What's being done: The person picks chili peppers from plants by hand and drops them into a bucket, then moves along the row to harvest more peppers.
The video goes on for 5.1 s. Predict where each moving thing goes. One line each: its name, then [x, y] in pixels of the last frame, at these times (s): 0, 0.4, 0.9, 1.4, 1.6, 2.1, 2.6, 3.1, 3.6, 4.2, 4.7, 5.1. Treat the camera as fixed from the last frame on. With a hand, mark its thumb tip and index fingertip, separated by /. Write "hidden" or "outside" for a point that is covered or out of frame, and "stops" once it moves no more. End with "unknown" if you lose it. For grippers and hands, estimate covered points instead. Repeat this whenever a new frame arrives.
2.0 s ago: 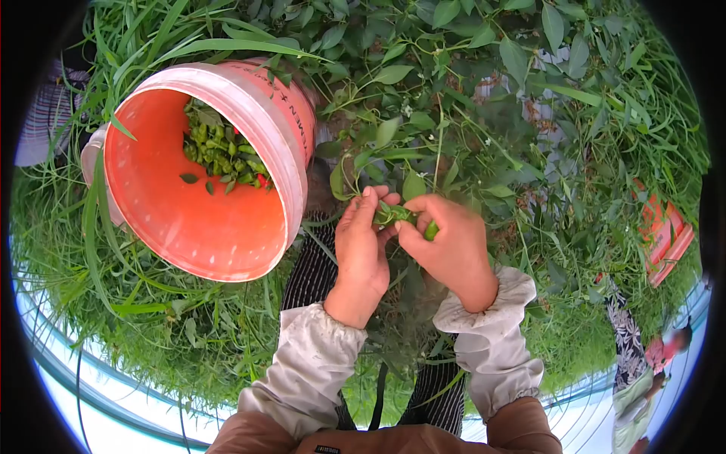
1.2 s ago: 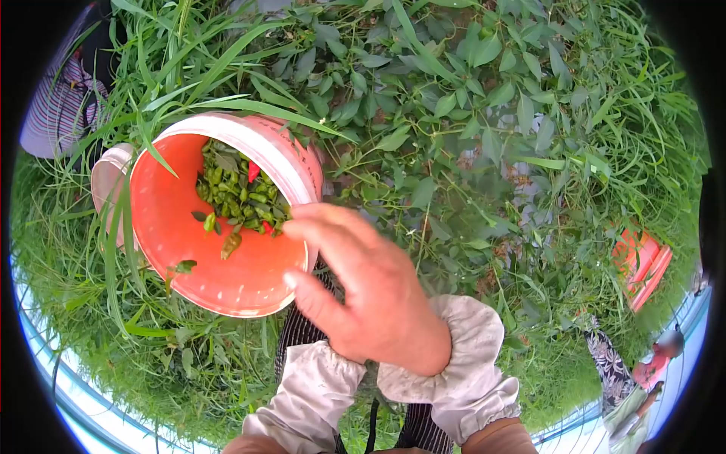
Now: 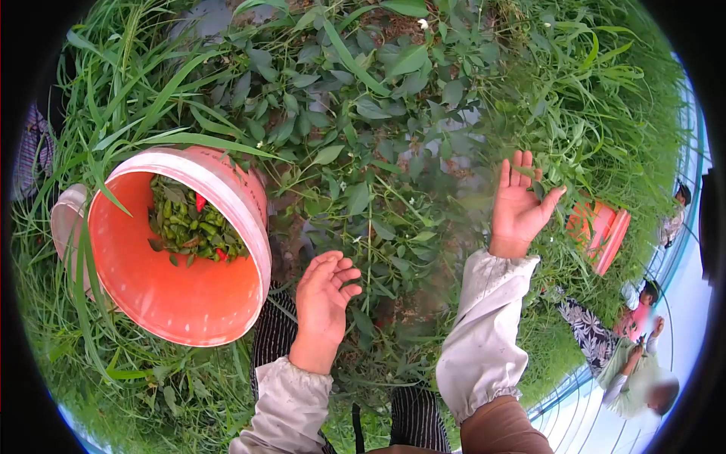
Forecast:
bunch of green chili peppers with leaves: hidden hidden hidden hidden hidden [480, 148] [477, 148] [308, 244] [339, 244] [326, 255] [323, 255] [340, 251]
small green chili pepper: hidden hidden hidden hidden hidden hidden hidden hidden hidden [381, 162] [324, 261] hidden
right hand: [562, 189]/[538, 162] [566, 142]/[558, 127] [505, 116]/[510, 99] [501, 111]/[510, 104] [499, 113]/[505, 108] [489, 146]/[491, 127] [479, 151]/[486, 121] [334, 230]/[316, 204] [363, 100]/[371, 97] [387, 145]/[383, 149] [326, 248]/[327, 226] [336, 102]/[333, 95]

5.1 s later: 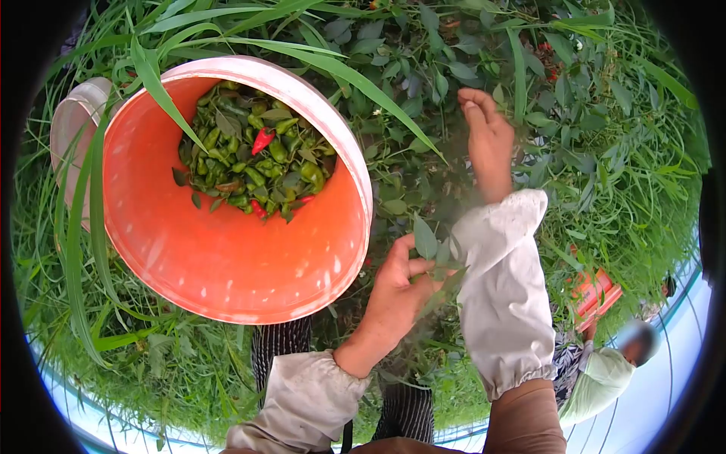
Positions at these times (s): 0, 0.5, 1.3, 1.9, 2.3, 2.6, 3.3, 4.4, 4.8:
bunch of green chili peppers with leaves: [437, 263] [409, 291] [403, 269] [384, 257] [403, 280] [399, 278] [404, 275] [426, 283] [418, 285]
plump green chili pepper: hidden hidden [473, 168] [383, 256] hidden hidden hidden hidden hidden
orange-red chili pepper: hidden hidden hidden hidden hidden hidden hidden outside [379, 13]
left hand: [439, 270]/[430, 232] [414, 256]/[413, 239] [438, 261]/[426, 235] [405, 242]/[401, 231] [433, 266]/[437, 263] [431, 270]/[434, 261] [440, 273]/[437, 254] [459, 290]/[453, 275] [442, 279]/[438, 266]
right hand: [467, 105]/[462, 95] [456, 118]/[459, 113] [491, 170]/[486, 152] [427, 236]/[408, 225] [471, 115]/[461, 97] [477, 130]/[474, 114] [529, 119]/[515, 92] [499, 17]/[488, 2] [385, 18]/[398, 18]

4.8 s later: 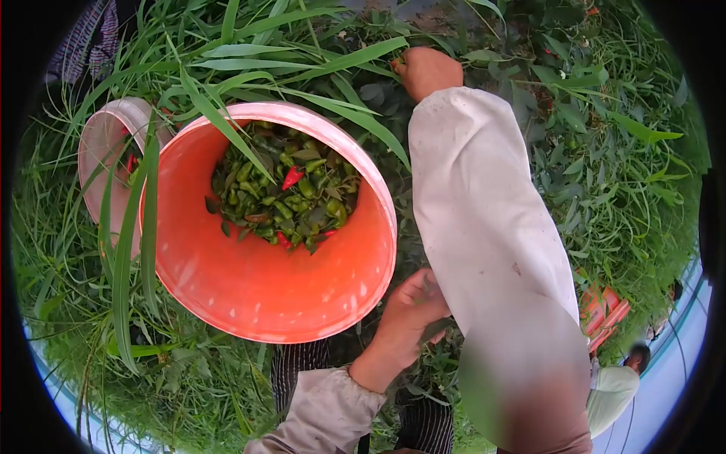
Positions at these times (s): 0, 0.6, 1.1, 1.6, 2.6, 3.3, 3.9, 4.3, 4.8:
bunch of green chili peppers with leaves: [434, 303] [423, 304] [450, 341] [461, 339] hidden hidden hidden hidden hidden
orange-red chili pepper: [396, 65] [456, 266] [468, 322] [464, 308] hidden hidden hidden hidden hidden
left hand: [455, 297]/[451, 286] [463, 298]/[449, 259] [468, 308]/[468, 310] [481, 313]/[475, 304] [347, 312]/[436, 304] [391, 286]/[451, 251] [401, 268]/[448, 238] [421, 321]/[431, 280] [309, 315]/[315, 299]
right hand: [400, 69]/[411, 67] [471, 281]/[471, 254] [567, 169]/[573, 163] [572, 209]/[583, 199] [520, 186]/[522, 159] [465, 153]/[470, 157] [542, 128]/[529, 132] [474, 355]/[475, 348] [478, 445]/[474, 442]

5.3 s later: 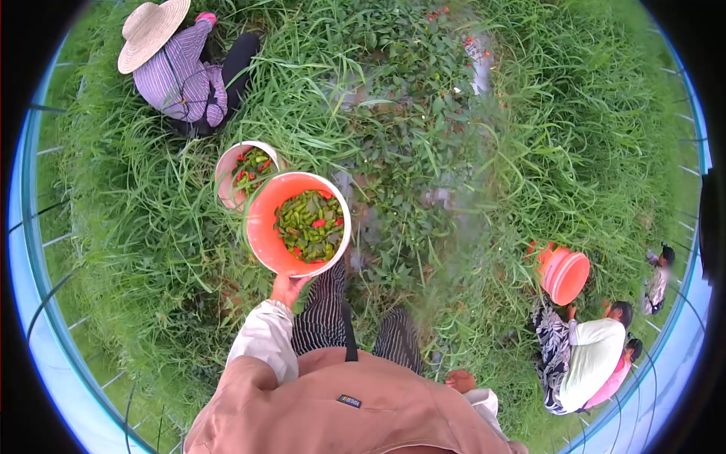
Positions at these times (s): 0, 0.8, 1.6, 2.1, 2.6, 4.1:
orange plastic bucket with white rim: [297, 225] [251, 236] [255, 235] [253, 228] [260, 170] [517, 22]
left hand: [294, 269]/[298, 263] [249, 275]/[257, 273] [253, 274]/[261, 278] [245, 264]/[255, 266] [238, 221]/[250, 220] [356, 14]/[355, 18]
right hand: [452, 374]/[448, 373] [462, 361]/[459, 358] [453, 375]/[450, 372] [484, 311]/[479, 312] [537, 237]/[533, 242] [530, 45]/[526, 50]

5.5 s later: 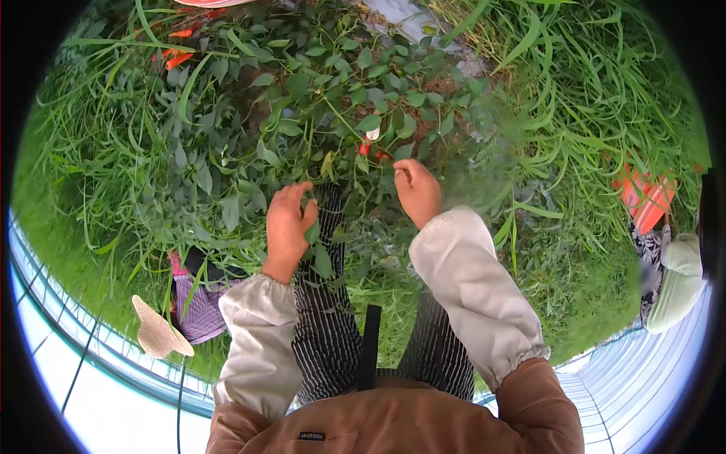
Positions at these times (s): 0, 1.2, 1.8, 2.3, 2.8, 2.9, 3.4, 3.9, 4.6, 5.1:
pepper branch with a white pepper: [365, 138] [311, 166] [295, 166] [307, 184] [321, 171] [323, 170] [311, 162] [333, 164] [348, 166] [340, 167]
handful of green and red chili peppers: hidden hidden hidden [380, 212] [418, 182] [421, 189] [408, 214] [393, 243] hidden hidden
left hand: [313, 204]/[309, 187] [311, 164]/[318, 168] [285, 169]/[300, 163] [301, 171]/[310, 174] [309, 170]/[321, 166] [311, 172]/[325, 166] [300, 171]/[315, 159] [320, 169]/[329, 168] [345, 179]/[346, 172] [338, 186]/[340, 176]
right hand: [397, 174]/[397, 171] [390, 204]/[384, 194] [329, 196]/[327, 179] [380, 197]/[375, 193] [419, 171]/[419, 143] [426, 181]/[425, 151] [341, 206]/[344, 175] [380, 247]/[390, 240] [350, 186]/[359, 183] [341, 188]/[351, 188]

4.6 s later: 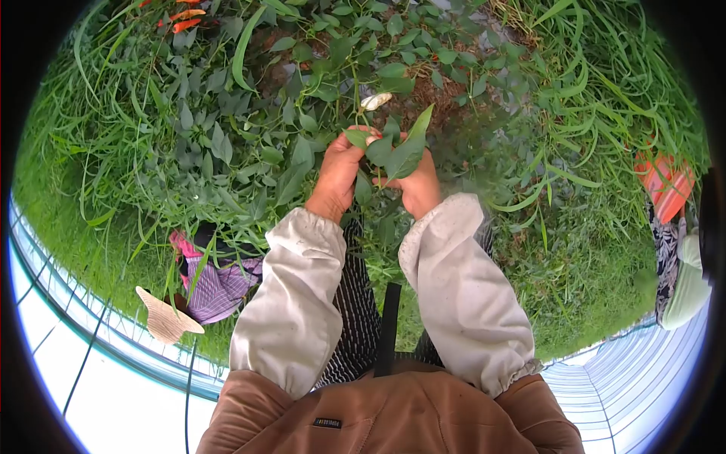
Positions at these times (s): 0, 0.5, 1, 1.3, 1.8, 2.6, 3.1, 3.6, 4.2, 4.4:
pepper branch with a white pepper: [372, 127] [362, 129] [382, 117] [377, 118] [344, 122] [362, 137] stops
handful of green and red chili peppers: hidden hidden [380, 166] [336, 142] hidden hidden hidden hidden hidden hidden
left hand: [371, 137]/[373, 130] [363, 146]/[365, 135] [356, 131]/[367, 124] [328, 138]/[337, 136] [290, 146]/[304, 148] [324, 147]/[327, 118] [407, 71]/[408, 73] [375, 23]/[389, 28] [433, 118]/[438, 132] [458, 132]/[464, 144]
right hand: [377, 143]/[386, 142] [367, 147]/[378, 147] [362, 155]/[365, 151] [322, 145]/[332, 134] unknown

